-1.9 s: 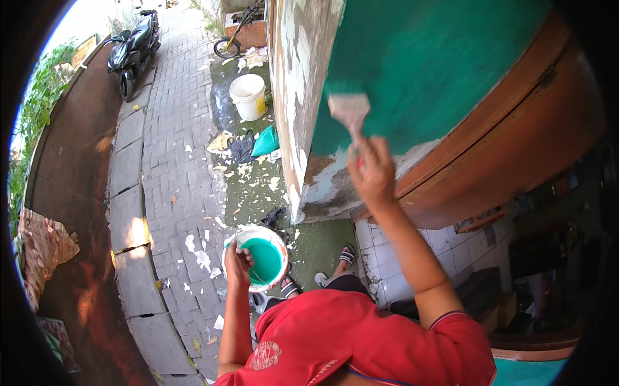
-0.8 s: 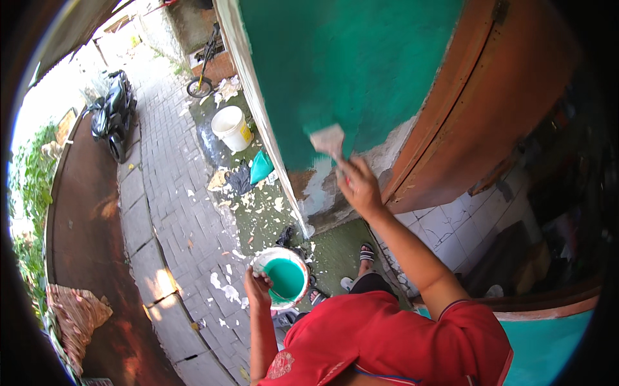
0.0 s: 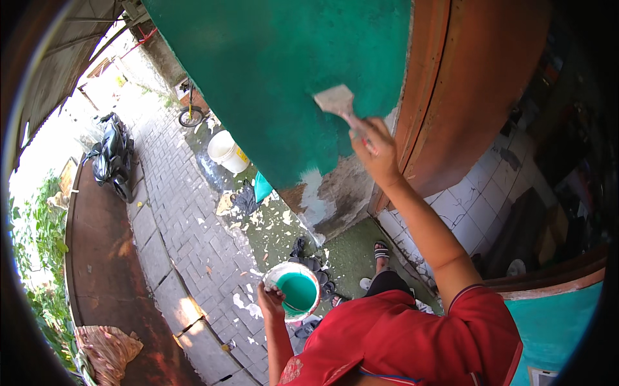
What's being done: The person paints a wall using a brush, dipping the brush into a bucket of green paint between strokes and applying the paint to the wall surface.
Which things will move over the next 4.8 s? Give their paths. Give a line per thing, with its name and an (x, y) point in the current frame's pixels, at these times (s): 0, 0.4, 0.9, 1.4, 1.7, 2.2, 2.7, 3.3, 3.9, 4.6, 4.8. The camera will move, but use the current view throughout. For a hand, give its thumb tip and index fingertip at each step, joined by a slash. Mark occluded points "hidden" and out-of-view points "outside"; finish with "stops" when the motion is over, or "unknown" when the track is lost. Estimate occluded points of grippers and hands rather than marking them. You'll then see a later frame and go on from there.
paint brush: (342, 106) (351, 182) (384, 160) (408, 212) (393, 215) (398, 204) (415, 257) (398, 250) (391, 248) (387, 252) (385, 254)
white bucket of green paint: (292, 291) (295, 288) (292, 289) (293, 289) (295, 279) (295, 280) (292, 273) (296, 270) (285, 275) (289, 272) (290, 271)
left hand: (259, 283)/(267, 289) (260, 280)/(267, 286) (261, 287)/(268, 294) (267, 285)/(273, 292) (269, 281)/(274, 287) (260, 273)/(265, 282) (265, 257)/(265, 267) (264, 255)/(265, 264) (258, 260)/(259, 269) (263, 257)/(264, 266) (265, 256)/(265, 265)
right hand: (355, 134)/(354, 115) (359, 193)/(356, 182) (404, 172)/(399, 166) (426, 221)/(423, 218) (410, 223)/(408, 219) (413, 214)/(411, 212) (424, 271)/(422, 271) (409, 265)/(408, 262) (402, 264)/(401, 262) (397, 267)/(397, 264) (394, 269)/(395, 265)

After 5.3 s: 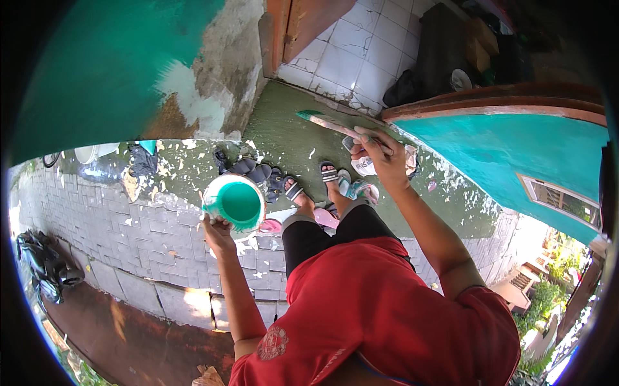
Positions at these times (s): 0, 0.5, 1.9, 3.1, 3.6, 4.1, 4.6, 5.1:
paint brush: (335, 125) (331, 135) (287, 90) (280, 76) (281, 75) (282, 75) (283, 18) outside
white bucket of green paint: (234, 205) (241, 209) (279, 98) (274, 76) (279, 68) (285, 70) (281, 81) (271, 122)
left hand: (205, 215)/(213, 222) (213, 219)/(222, 221) (238, 115)/(257, 112) (222, 91)/(244, 88) (226, 86)/(248, 85) (228, 87)/(249, 87) (226, 110)/(247, 109) (220, 158)/(241, 155)
right hand: (364, 138)/(358, 130) (357, 147)/(351, 139) (295, 89)/(291, 83) (296, 65)/(288, 67) (306, 54)/(300, 62) (315, 60)/(309, 68) (313, 19)/(303, 20) outside

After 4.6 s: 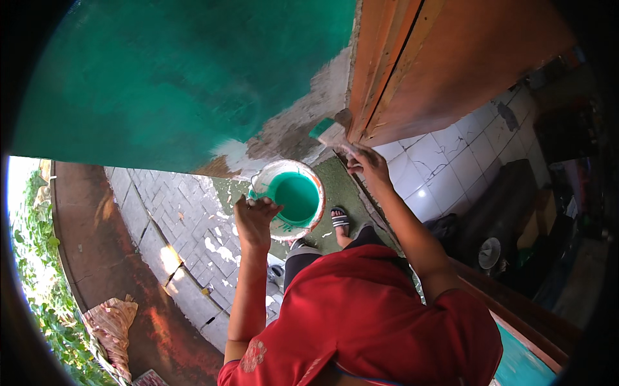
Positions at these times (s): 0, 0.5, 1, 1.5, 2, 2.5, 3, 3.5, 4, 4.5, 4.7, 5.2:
paint brush: (336, 138) (345, 99) (346, 121) (352, 92) (344, 103) (346, 123) (346, 122) (346, 106) (348, 91) (353, 68) (358, 57) (361, 66)
white bucket of green paint: (287, 199) (270, 217) (257, 226) (260, 225) (258, 225) (257, 228) (258, 228) (261, 227) stops
left hand: (242, 197)/(253, 205) (226, 217)/(238, 224) (213, 230)/(224, 236) (216, 231)/(225, 236) (213, 232)/(223, 234) (213, 237)/(221, 241) (215, 237)/(223, 241) (218, 235)/(226, 240) (221, 232)/(231, 237) (222, 232)/(232, 235) (223, 231)/(232, 234) (224, 236)/(233, 239)
right hand: (357, 153)/(352, 147) (358, 111)/(355, 107) (354, 124)/(353, 124) (369, 108)/(365, 104) (352, 110)/(351, 108) (354, 127)/(351, 130) (355, 128)/(354, 127) (351, 115)/(352, 110) (354, 103)/(355, 95) (364, 84)/(364, 73) (371, 72)/(369, 61) (381, 91)/(376, 81)

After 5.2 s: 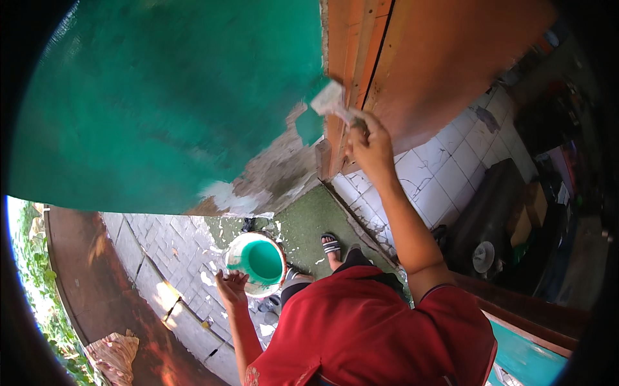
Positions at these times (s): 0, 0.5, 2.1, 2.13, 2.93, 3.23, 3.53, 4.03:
paint brush: (333, 102) (315, 106) (313, 154) (311, 153) (313, 159) (302, 160) (297, 143) (302, 168)
white bucket of green paint: (256, 263) (255, 266) (250, 268) stops
left hand: (219, 271)/(228, 274) (219, 272)/(225, 275) (211, 281)/(218, 284) stops
right hand: (354, 125)/(349, 115) (330, 116)/(325, 111) (320, 158)/(321, 156) (319, 156)/(320, 154) (320, 170)/(322, 163) (307, 165)/(311, 161) (309, 160)/(306, 155) (313, 180)/(311, 169)

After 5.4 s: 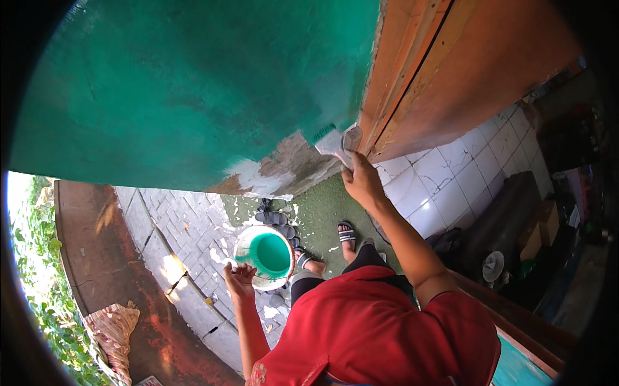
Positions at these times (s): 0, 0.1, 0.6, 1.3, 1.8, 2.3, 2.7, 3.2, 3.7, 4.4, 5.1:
paint brush: (333, 146) (331, 158) (310, 143) (318, 184) (297, 150) (310, 161) (311, 175) (278, 171) (299, 186) (298, 166) (271, 182)
white bucket of green paint: (264, 257) (264, 256) (268, 258) (261, 249) (279, 244) (306, 226) (314, 215) (315, 215) (311, 218) stops
left hand: (228, 264)/(234, 267) (228, 264)/(235, 268) (230, 265)/(237, 269) (244, 251)/(248, 251) (269, 241)/(271, 244) (299, 223)/(300, 225) (311, 212)/(313, 212) (314, 210)/(317, 208) (311, 213)/(314, 212) (302, 221)/(305, 221) (283, 216)/(286, 217)
right hand: (346, 168)/(348, 152) (340, 172)/(344, 160) (322, 160)/(326, 146) (323, 195)/(330, 187) (308, 169)/(315, 159) (318, 182)/(321, 172) (322, 187)/(323, 178) (295, 186)/(297, 170) (309, 196)/(310, 186) (310, 181)/(311, 168) (286, 193)/(285, 179)

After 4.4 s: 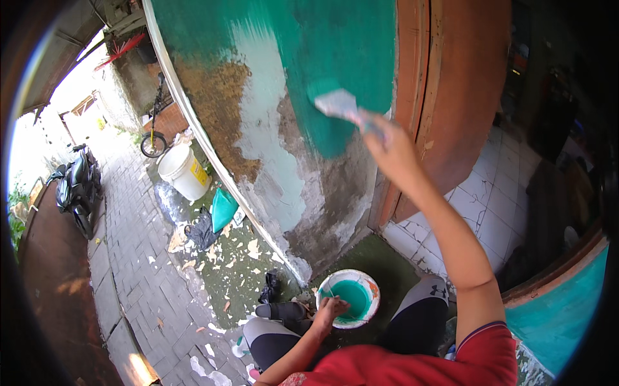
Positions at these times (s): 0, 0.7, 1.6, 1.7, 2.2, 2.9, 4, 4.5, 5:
paint brush: (344, 108) (316, 64) (310, 124) (295, 78) (291, 101) (355, 293) (364, 291) (371, 288) (370, 279)
left hand: (336, 297)/(339, 299) (303, 295)/(307, 297) (268, 297)/(270, 299) (268, 298)/(270, 299) (266, 298)/(269, 301) (271, 300)/(274, 302) (277, 299)/(279, 303) stops
right hand: (370, 132)/(364, 117) (350, 75)/(341, 64) (331, 124)/(331, 131) (320, 76)/(323, 90) (324, 135)/(318, 119) (359, 290)/(361, 286) (371, 281)/(374, 283) (391, 279)/(387, 284) (393, 269)/(388, 273)

